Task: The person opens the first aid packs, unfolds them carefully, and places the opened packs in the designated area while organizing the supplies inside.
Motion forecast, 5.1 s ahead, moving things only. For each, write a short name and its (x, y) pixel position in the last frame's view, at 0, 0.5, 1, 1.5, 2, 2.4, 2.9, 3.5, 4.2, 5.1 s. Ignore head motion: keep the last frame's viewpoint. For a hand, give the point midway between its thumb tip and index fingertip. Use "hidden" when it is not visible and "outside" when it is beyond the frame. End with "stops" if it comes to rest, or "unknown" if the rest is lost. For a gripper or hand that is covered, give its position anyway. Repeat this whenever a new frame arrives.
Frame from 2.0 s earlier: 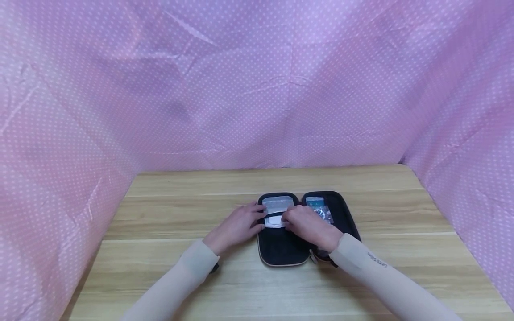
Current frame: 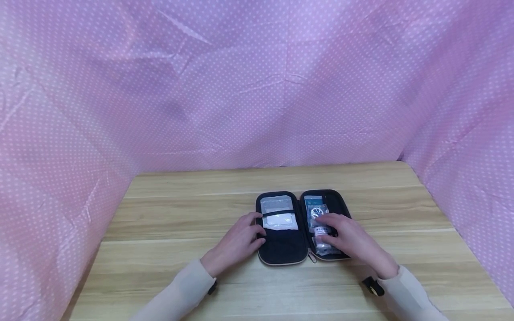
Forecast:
small wrapped bandage roll: (321, 237) (322, 237) (320, 233) (300, 220) (281, 220) (276, 221) (275, 225) (274, 229) (274, 236) (275, 239)
right hand: (316, 230) (316, 233) (314, 229) (296, 213) (277, 210) (273, 214) (271, 224) (272, 226) (272, 230) (274, 246)

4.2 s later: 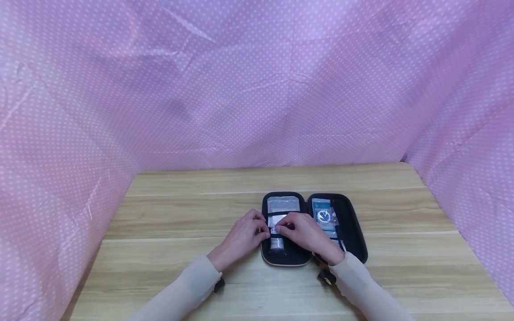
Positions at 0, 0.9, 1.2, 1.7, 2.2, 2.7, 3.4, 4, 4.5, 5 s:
tape roll in clear bag: (324, 216) (324, 216) (324, 216) (324, 216) (324, 216) (324, 216) (325, 215) (328, 217) (323, 211) (307, 218)
left hand: (266, 236) (267, 238) (267, 237) (267, 237) (273, 230) (284, 236) stops
right hand: (274, 230) (276, 246) (277, 247) (277, 246) (303, 227) (331, 210) (325, 212) (326, 215) (323, 208) (311, 210)

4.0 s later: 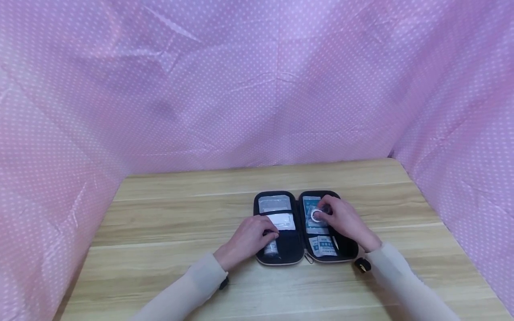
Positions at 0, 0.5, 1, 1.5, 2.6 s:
tape roll in clear bag: (317, 215) (312, 209) (297, 217) (289, 220) (288, 239)
right hand: (317, 213) (313, 206) (301, 209) (289, 214) (282, 230)

